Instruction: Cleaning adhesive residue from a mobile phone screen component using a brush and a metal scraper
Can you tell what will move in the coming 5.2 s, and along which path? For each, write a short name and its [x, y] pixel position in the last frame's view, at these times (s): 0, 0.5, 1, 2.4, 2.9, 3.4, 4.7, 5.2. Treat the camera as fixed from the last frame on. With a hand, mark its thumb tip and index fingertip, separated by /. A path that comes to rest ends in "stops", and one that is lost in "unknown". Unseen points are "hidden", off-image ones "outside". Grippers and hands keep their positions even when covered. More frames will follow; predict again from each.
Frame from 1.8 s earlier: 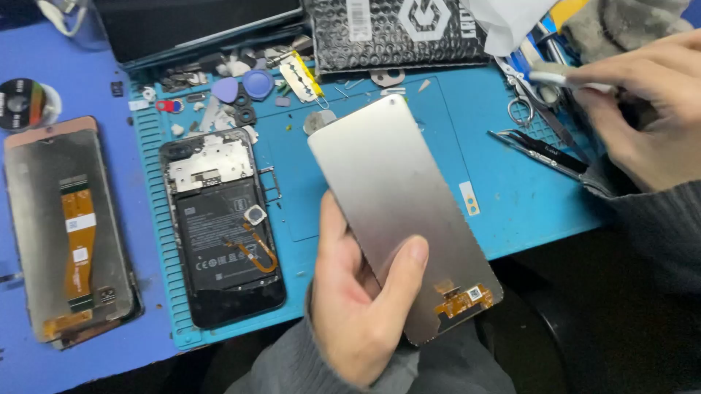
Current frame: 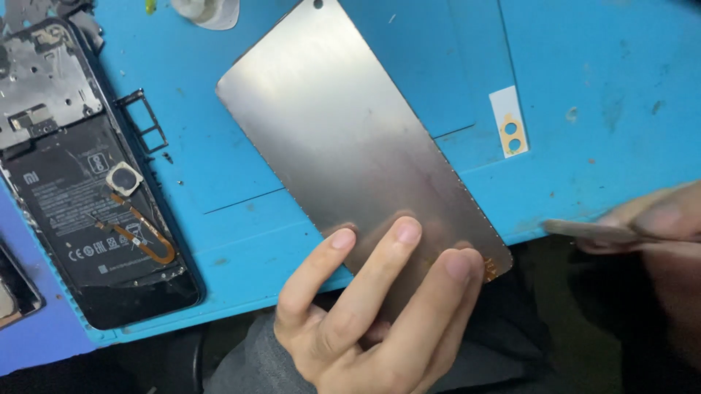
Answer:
phone screen panel with silver back: [361, 164] [367, 166] [368, 176] [361, 184] [360, 182] [358, 186] [371, 221] [374, 221]
metal scraper with flat blade: [635, 235] [607, 271] [574, 314] [576, 316] [563, 306] [543, 296] [524, 310] [517, 301]
left hand: [476, 257]/[480, 263] [484, 262]/[487, 280] [500, 277]/[486, 292] [489, 267]/[476, 302] [493, 259]/[477, 298] [484, 271]/[472, 307] [462, 335]/[482, 337] [460, 293]/[474, 288]

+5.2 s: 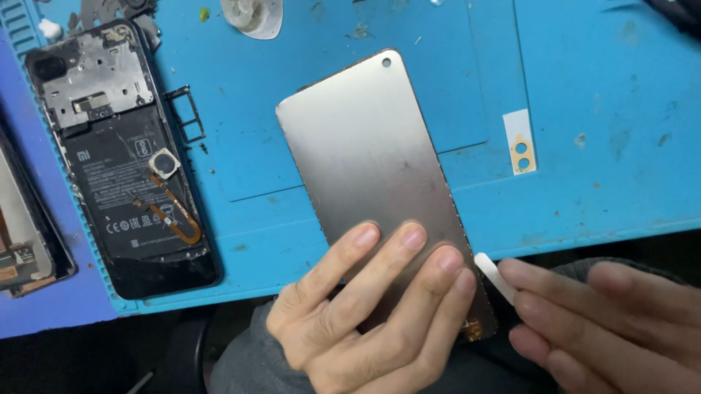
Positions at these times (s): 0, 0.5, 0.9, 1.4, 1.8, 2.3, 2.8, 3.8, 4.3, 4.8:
phone screen panel with silver back: [386, 210] [374, 217] [367, 220] [367, 215] [365, 211] [365, 212] [368, 215] [378, 214] [377, 218] [374, 214]
metal scraper with flat blade: [517, 302] [508, 287] [502, 275] [509, 291] [494, 260] [498, 261] [503, 281] [492, 250] [481, 240] [485, 231]
left hand: [461, 284]/[475, 279] [442, 298]/[461, 285] [435, 309]/[453, 288] [433, 307]/[448, 283] [429, 308]/[447, 281] [428, 308]/[448, 282] [425, 308]/[449, 280] [467, 312]/[456, 285] [457, 284]/[463, 283] [446, 294]/[454, 279]
right hand: [547, 340]/[514, 280] [528, 327]/[498, 274] [528, 322]/[491, 260] [525, 327]/[503, 270] [519, 316]/[494, 276] [518, 313]/[497, 261] [507, 311]/[494, 258] [511, 310]/[486, 239] [493, 283]/[485, 232] [509, 288]/[484, 225]

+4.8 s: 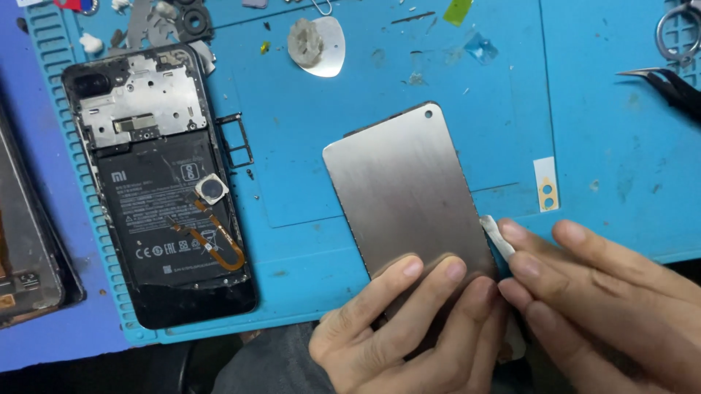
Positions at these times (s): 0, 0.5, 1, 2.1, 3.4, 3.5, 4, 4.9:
phone screen panel with silver back: [423, 245] [425, 249] [426, 254] [423, 249] [451, 312] [450, 313] [442, 314] [441, 312]
metal scraper with flat blade: [514, 260] [513, 261] [514, 267] [511, 253] [520, 308] [519, 309] [519, 317] [510, 287]
left hand: [497, 321]/[507, 308] [505, 327]/[507, 312] [502, 338]/[505, 320] [495, 335]/[500, 319] [481, 307]/[489, 299] [481, 305]/[486, 298] [477, 308]/[481, 298] [473, 304]/[482, 299]
right hand: [535, 312]/[516, 257] [521, 301]/[513, 256] [526, 308]/[510, 262] [526, 308]/[510, 269] [535, 356]/[528, 297] [532, 352]/[521, 296] [531, 359]/[528, 298] [531, 348]/[513, 289]

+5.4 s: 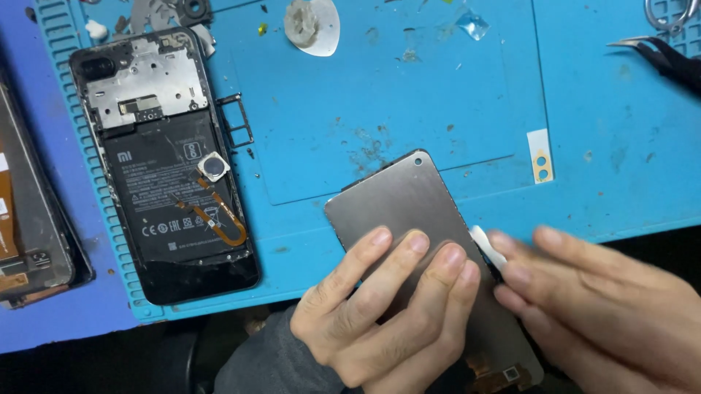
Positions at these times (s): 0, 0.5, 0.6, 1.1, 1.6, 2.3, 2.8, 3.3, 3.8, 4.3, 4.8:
phone screen panel with silver back: [434, 287] [436, 290] [434, 289] [437, 290] [438, 295] [440, 309] [447, 320] [446, 327] [439, 332] [434, 326] [431, 330]
metal scraper with flat blade: [507, 269] [512, 277] [495, 248] [499, 259] [504, 267] [513, 293] [519, 324] [492, 272] [496, 280] [495, 274] [491, 260]
left hand: [468, 283]/[474, 273] [462, 282]/[472, 272] [464, 281]/[472, 272] [465, 280]/[475, 274] [463, 277]/[474, 276] [467, 315]/[487, 308] [461, 292]/[485, 292] [457, 295]/[475, 290] [446, 304]/[466, 293] [449, 298]/[461, 295] [449, 302]/[457, 302]
right hand: [521, 317]/[504, 257] [526, 318]/[504, 261] [514, 304]/[493, 252] [518, 307]/[499, 255] [518, 307]/[499, 252] [536, 343]/[517, 279] [531, 367]/[519, 309] [515, 325]/[501, 273] [512, 330]/[490, 271] [513, 321]/[488, 256] [525, 324]/[482, 258]

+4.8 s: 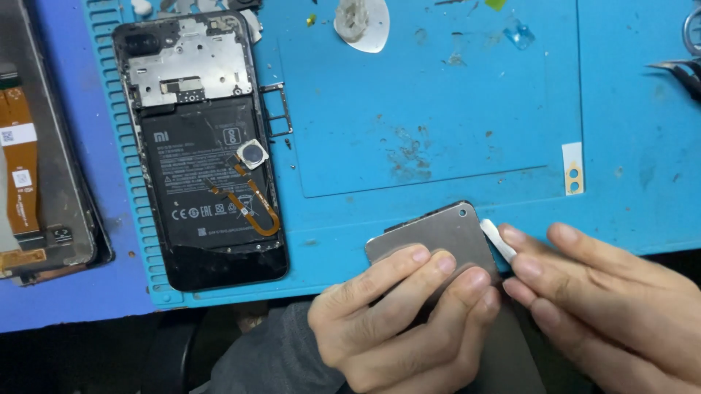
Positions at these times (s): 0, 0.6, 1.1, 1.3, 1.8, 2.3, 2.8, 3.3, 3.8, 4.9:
phone screen panel with silver back: [462, 324] [454, 323] [462, 325] [460, 329] [467, 331] [471, 328] [439, 360] [422, 334] [418, 325] [414, 320]
metal scraper with flat blade: [516, 260] [504, 236] [515, 253] [515, 263] [561, 376] [636, 282] [673, 278] [661, 257] [624, 256] [616, 215]
left hand: [482, 297]/[489, 298] [473, 305]/[484, 298] [479, 306]/[487, 303] [479, 307]/[489, 304] [485, 287]/[498, 297] [484, 294]/[499, 288] [462, 345]/[483, 321] [449, 287]/[466, 305] [451, 277]/[465, 293] [444, 270]/[448, 272]
right hand: [546, 324]/[508, 258] [549, 325]/[506, 265] [549, 324]/[508, 265] [533, 316]/[509, 255] outside/[554, 356] [638, 290]/[608, 258] [593, 245]/[611, 252] [619, 244]/[631, 255] [612, 242]/[631, 231] [625, 204]/[656, 178]

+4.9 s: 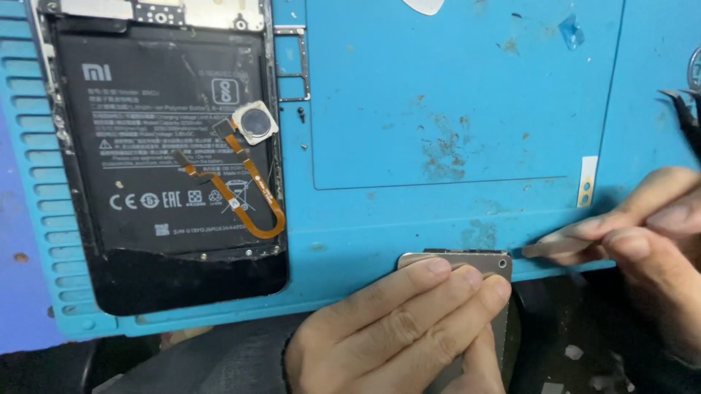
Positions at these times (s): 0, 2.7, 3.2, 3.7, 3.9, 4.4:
phone screen panel with silver back: [449, 348] hidden hidden hidden [505, 384] [459, 354]
metal scraper with flat blade: [619, 235] outside outside outside outside [638, 250]
right hand: [630, 225]/[662, 204] outside outside [598, 271]/[659, 287] [637, 242]/outside [604, 237]/[641, 238]

